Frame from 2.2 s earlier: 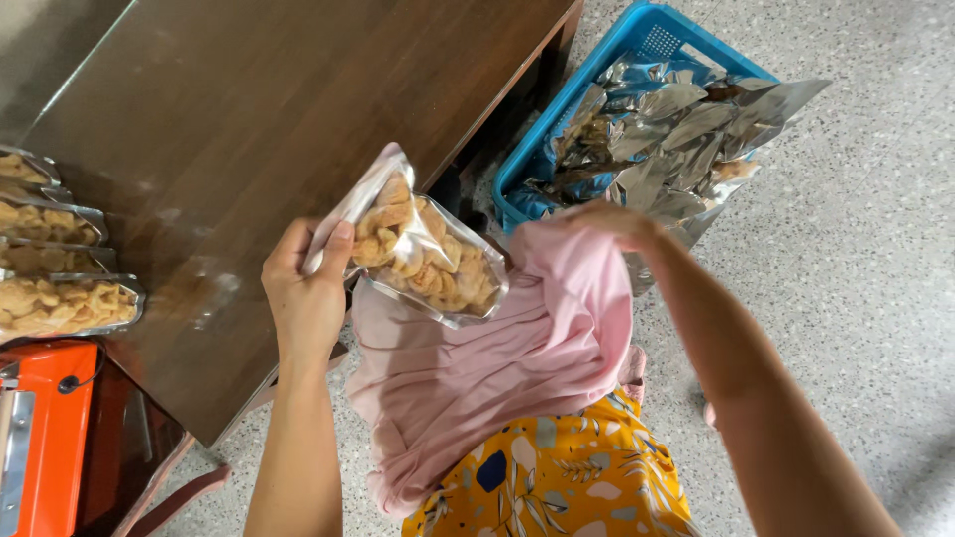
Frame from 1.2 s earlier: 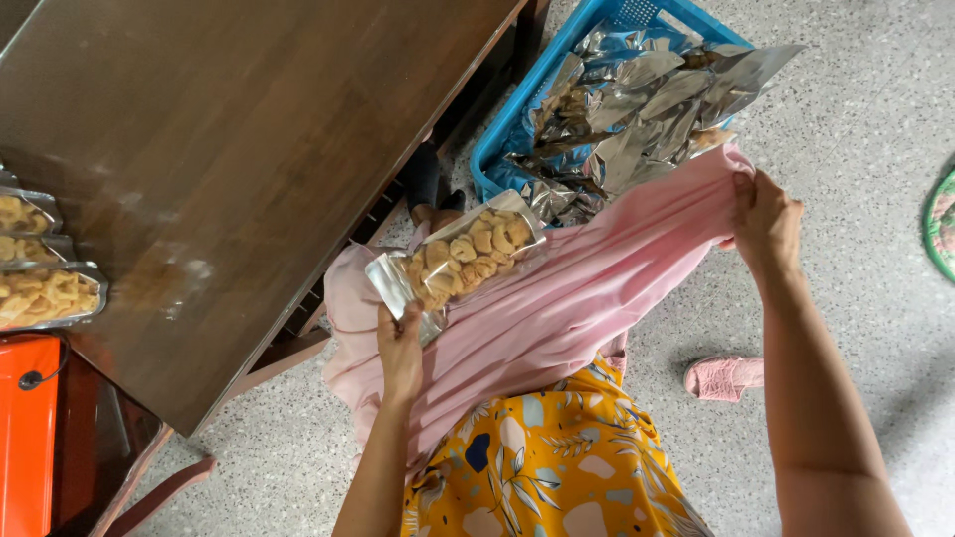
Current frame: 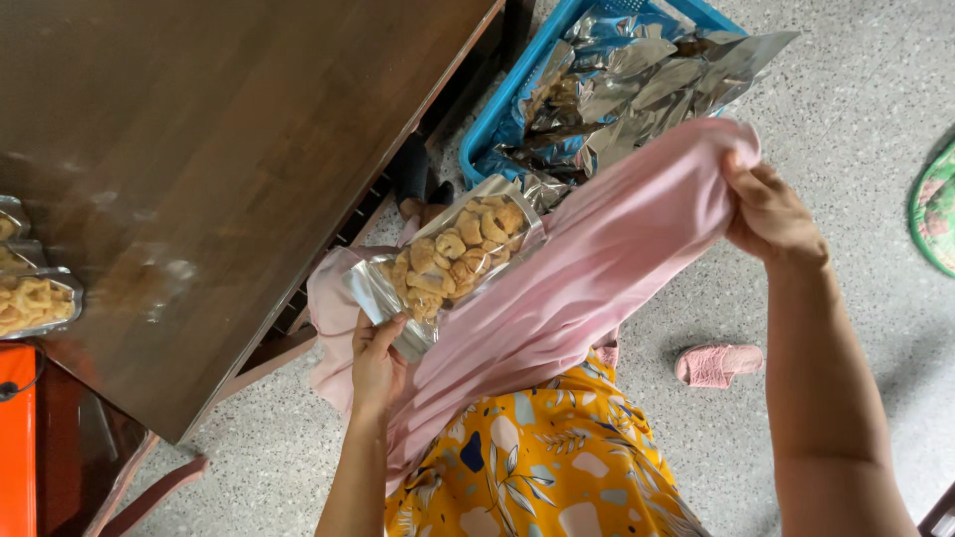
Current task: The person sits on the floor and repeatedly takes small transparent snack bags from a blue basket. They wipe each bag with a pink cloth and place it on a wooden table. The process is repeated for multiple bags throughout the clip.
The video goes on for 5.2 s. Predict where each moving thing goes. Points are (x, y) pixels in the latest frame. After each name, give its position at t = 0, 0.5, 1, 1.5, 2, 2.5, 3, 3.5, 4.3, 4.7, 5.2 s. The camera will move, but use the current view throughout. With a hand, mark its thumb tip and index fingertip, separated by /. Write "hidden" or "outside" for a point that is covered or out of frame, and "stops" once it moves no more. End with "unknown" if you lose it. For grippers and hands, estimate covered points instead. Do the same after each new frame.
pink cloth: (530, 298) (529, 297) (511, 308) (503, 306) (522, 296) (456, 310) (491, 329) (464, 338) (454, 328) (472, 356) (470, 348)
clear and silver snack bag: (448, 261) (450, 256) (446, 256) (439, 258) (437, 263) (434, 274) (447, 269) (425, 290) (445, 285) (445, 291) (432, 316)
left hand: (396, 319)/(388, 296) (395, 317)/(387, 291) (394, 316)/(390, 293) (391, 319)/(382, 288) (385, 318)/(384, 298) (422, 341)/(426, 335) (408, 316)/(414, 309) (414, 322)/(418, 327) (408, 337)/(408, 333) (401, 321)/(401, 315) (406, 328)/(404, 320)
right hand: (719, 160)/(686, 165) (710, 126)/(660, 138) (707, 154)/(698, 164) (623, 177)/(618, 179) (727, 220)/(675, 198) (411, 328)/(388, 303) (601, 205)/(594, 192) (443, 264)/(441, 252) (451, 346)/(456, 324) (512, 212)/(501, 210) (437, 285)/(444, 270)

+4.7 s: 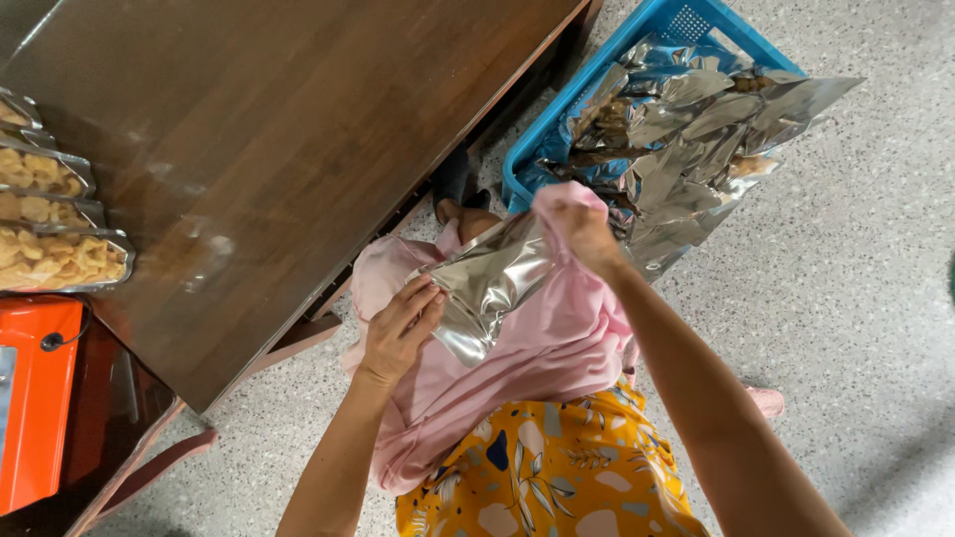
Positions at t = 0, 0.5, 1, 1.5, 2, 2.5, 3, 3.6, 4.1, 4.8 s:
pink cloth: (500, 351) (502, 342) (547, 309) (521, 352) (513, 354) (519, 351) (537, 338) (519, 350) stops
clear and silver snack bag: (489, 280) (473, 304) (480, 326) (501, 312) (496, 307) (502, 311) (504, 307) (488, 309) (500, 305) (502, 301)
left hand: (442, 305)/(444, 298) (446, 311)/(446, 304) (491, 320)/(511, 306) (514, 246)/(512, 241) (510, 240)/(512, 237) (501, 243)/(502, 234) (526, 244)/(503, 233) (525, 250)/(502, 221) (502, 242)/(505, 227) (511, 233)/(510, 231)
right hand: (560, 213)/(547, 211) (479, 275)/(486, 262) (719, 222)/(657, 192) (567, 289)/(583, 286) (565, 294)/(580, 299) (518, 247)/(531, 245) (657, 282)/(650, 254) (544, 282)/(547, 253) (529, 252)/(541, 239) (572, 289)/(577, 282)

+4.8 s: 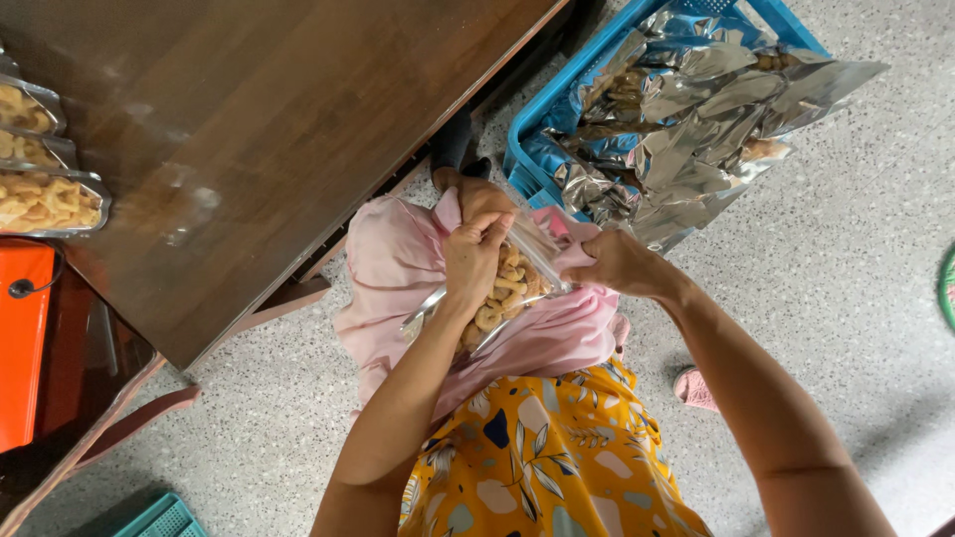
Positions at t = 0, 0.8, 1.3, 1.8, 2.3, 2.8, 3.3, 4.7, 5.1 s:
pink cloth: (515, 336) (489, 336) (492, 328) (483, 328) (483, 328) (483, 328) (490, 330) (489, 339) (500, 326)
clear and silver snack bag: (497, 286) (364, 314) (65, 261) (71, 247) stops
clear and silver snack bag: hidden hidden hidden hidden (652, 185) (618, 167) (454, 229) (483, 271) (481, 259)
left hand: (510, 217)/(508, 215) (321, 291)/(325, 278) (21, 269)/(11, 258) unknown
right hand: (568, 277)/(572, 270) (589, 227)/(596, 227) (580, 238)/(603, 233) (609, 199)/(619, 214) (660, 188)/(662, 197) (615, 162)/(615, 164) (585, 191)/(588, 209) (578, 201)/(579, 187) (548, 319)/(538, 291)

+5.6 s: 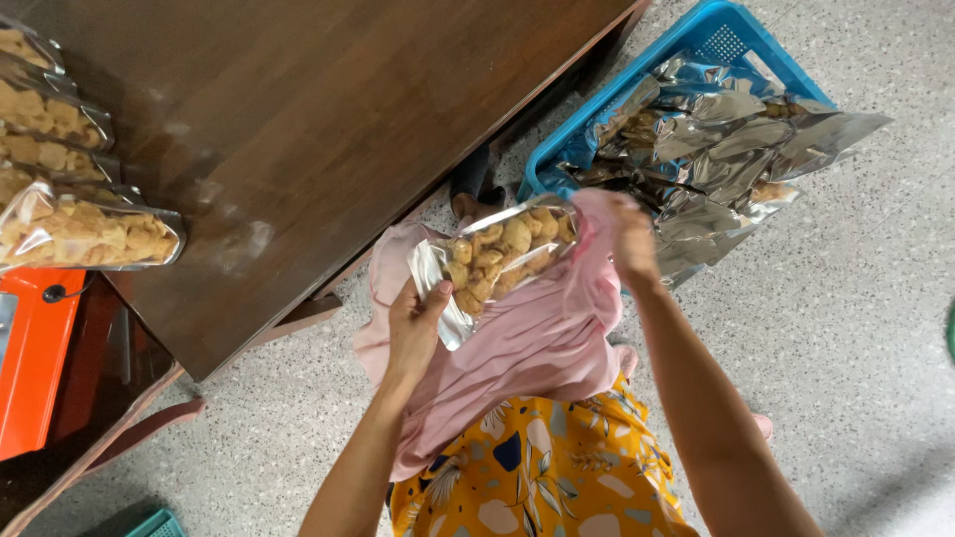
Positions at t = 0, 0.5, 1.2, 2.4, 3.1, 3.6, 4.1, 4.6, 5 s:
pink cloth: (500, 340) (496, 309) (508, 317) (514, 359) (511, 355) (517, 352) (532, 346) (514, 357) (513, 357)
clear and silver snack bag: (495, 261) (484, 337) (479, 306) (513, 301) (514, 293) (512, 291) (518, 296) (507, 303) (517, 301)
left hand: (445, 288)/(447, 278) (463, 350)/(460, 349) (462, 311)/(458, 316) (532, 246)/(534, 237) (529, 234)/(532, 225) (521, 229)/(518, 222) (558, 243)/(533, 218) (546, 248)/(535, 207) (530, 242)/(534, 238)
right hand: (623, 194)/(608, 193) (493, 341)/(510, 339) (530, 345)/(529, 303) (581, 289)/(588, 271) (575, 272)/(588, 272) (596, 302)/(602, 295) (646, 266)/(645, 243) (551, 255)/(571, 239) (549, 249)/(561, 237)

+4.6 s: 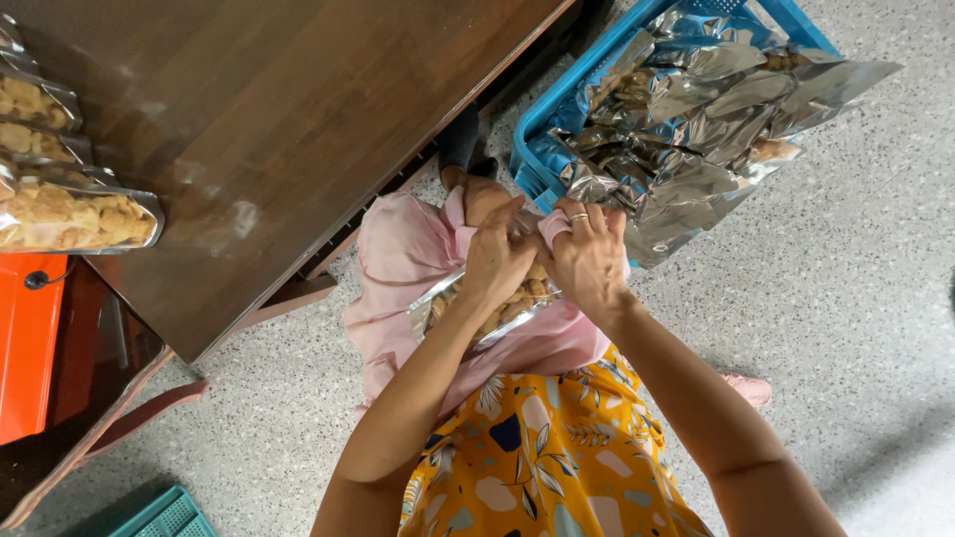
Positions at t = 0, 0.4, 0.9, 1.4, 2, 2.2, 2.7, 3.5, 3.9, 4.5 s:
pink cloth: (500, 346) (498, 346) (501, 342) (474, 355) (472, 333) (477, 324) (487, 306) (487, 306) (487, 306) (513, 299)
clear and silver snack bag: (492, 291) (504, 288) (499, 281) (470, 316) (113, 296) (108, 275) (98, 254) stops
clear and silver snack bag: hidden hidden hidden hidden hidden hidden hidden (713, 91) (525, 207) (474, 224)
left hand: (531, 233)/(518, 191) (516, 228)/(520, 223) (514, 216)/(516, 214) (500, 266)/(502, 257) (63, 304)/(64, 297) (53, 295)/(47, 289) (71, 262)/(37, 244) (564, 188)/(535, 144) (504, 226)/(465, 217) (413, 236)/(413, 230)
right hand: (537, 240)/(556, 223) (535, 233)/(547, 220) (567, 273)/(568, 263) (585, 282)/(590, 248) (614, 237)/(620, 225) (610, 238)/(613, 225) (676, 141)/(668, 144) (699, 136)/(702, 132) (521, 304)/(510, 290) (694, 190)/(677, 187)

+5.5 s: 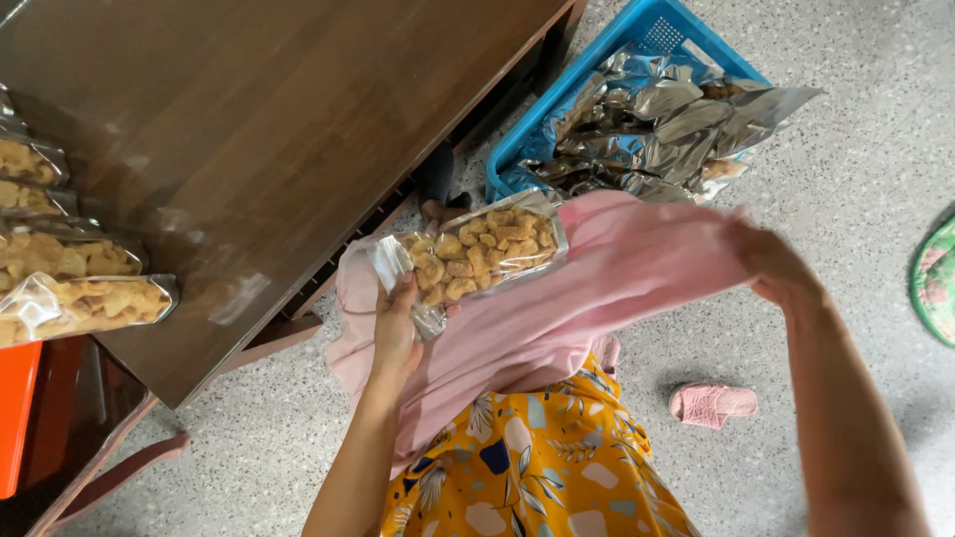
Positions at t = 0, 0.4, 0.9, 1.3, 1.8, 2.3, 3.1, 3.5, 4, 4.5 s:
pink cloth: (522, 306) (527, 317) (479, 335) (495, 330) (475, 348) (483, 323) (479, 316) (488, 354) (510, 340) (490, 345)
clear and silver snack bag: (473, 257) (480, 264) (465, 277) (466, 268) (463, 274) (455, 309) (448, 323) (474, 295) (479, 321) (498, 293)
left hand: (408, 277)/(409, 257) (425, 291)/(426, 274) (430, 296)/(430, 282) (421, 300)/(422, 284) (418, 297)/(420, 291) (432, 333)/(430, 329) (430, 327)/(430, 327) (436, 323)/(433, 324) (501, 296)/(521, 284) (508, 226)/(506, 221)
right hand: (745, 218)/(725, 247) (635, 302)/(626, 265) (524, 226)/(523, 215) (574, 288)/(570, 259) (539, 218)/(544, 209) (500, 338)/(519, 322) (484, 333)/(489, 318) (529, 234)/(519, 221) (663, 280)/(636, 257) (547, 261)/(560, 264)

